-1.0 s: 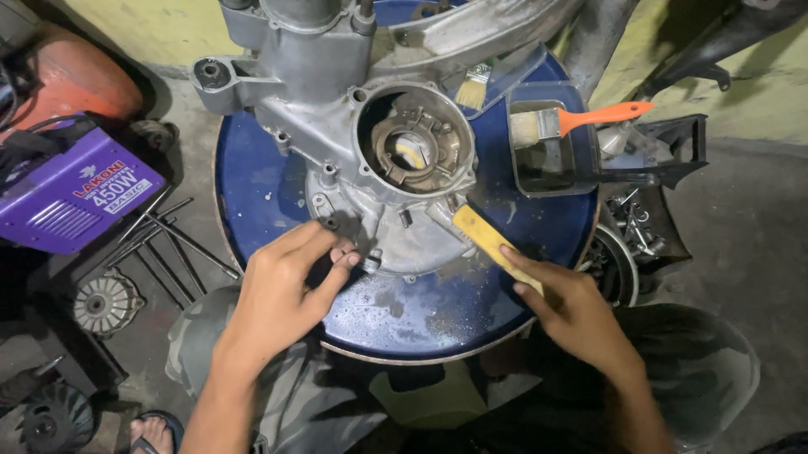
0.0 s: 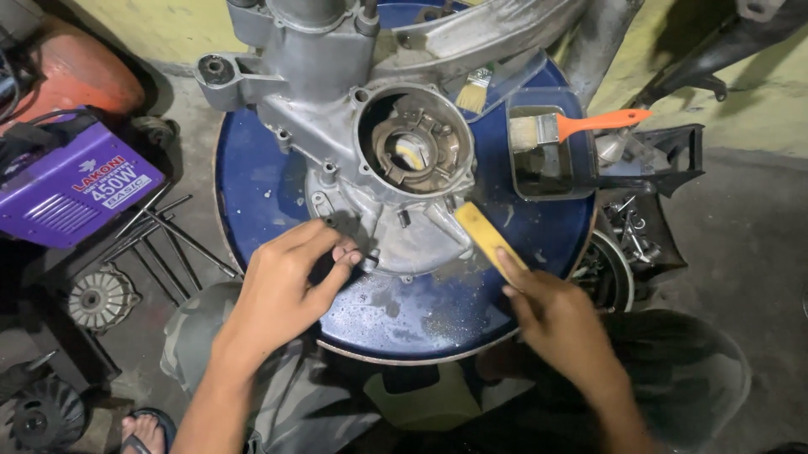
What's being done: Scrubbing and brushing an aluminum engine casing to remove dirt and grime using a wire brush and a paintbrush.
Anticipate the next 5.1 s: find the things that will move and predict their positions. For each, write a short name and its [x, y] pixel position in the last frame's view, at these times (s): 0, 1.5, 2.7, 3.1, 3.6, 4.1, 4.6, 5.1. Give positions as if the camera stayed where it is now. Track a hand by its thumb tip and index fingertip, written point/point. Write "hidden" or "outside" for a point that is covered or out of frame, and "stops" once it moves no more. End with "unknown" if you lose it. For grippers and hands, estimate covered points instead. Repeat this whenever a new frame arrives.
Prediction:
yellow-handled wire brush: [494, 246] [469, 240] [543, 224] [534, 226] [518, 228] [512, 229] stops
small dark scouring pad: [338, 231] [337, 239] [432, 212] [424, 217] [420, 214] [429, 215] [426, 210] [426, 221]
left hand: [353, 251]/[349, 258] [353, 261]/[344, 269] [483, 284]/[454, 224] [478, 282]/[429, 245] [477, 273]/[441, 206] [483, 280]/[462, 211] [480, 268]/[436, 224] [471, 285]/[439, 234]
right hand: [514, 303]/[501, 245] [489, 287]/[469, 251] [570, 263]/[546, 219] [563, 272]/[543, 225] [551, 272]/[530, 226] [543, 272]/[524, 221] [541, 278]/[520, 229] [536, 280]/[522, 230]

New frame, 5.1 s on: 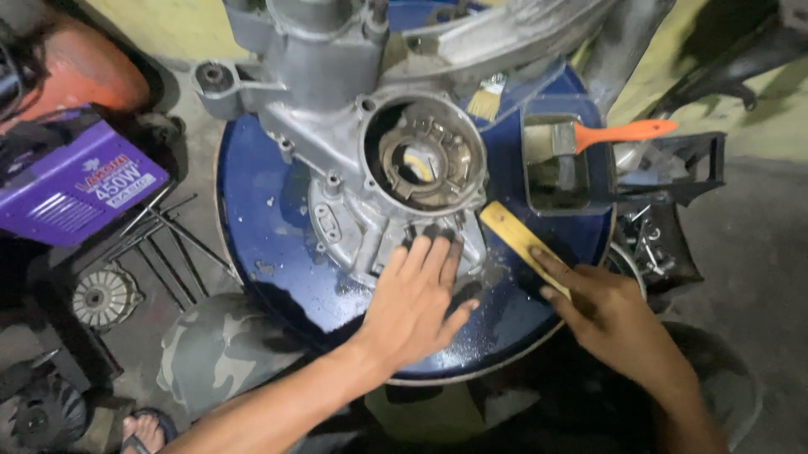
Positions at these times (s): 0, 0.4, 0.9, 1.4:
yellow-handled wire brush: [523, 243] [519, 244] [552, 216] [530, 187]
small dark scouring pad: [434, 235] [442, 242] [405, 262] [364, 245]
left hand: [479, 304]/[447, 248] [469, 309]/[436, 283] [423, 257]/[416, 252] [402, 247]/[387, 218]
right hand: [548, 300]/[535, 247] [562, 281]/[537, 248] [580, 274]/[572, 226] [549, 224]/[542, 180]

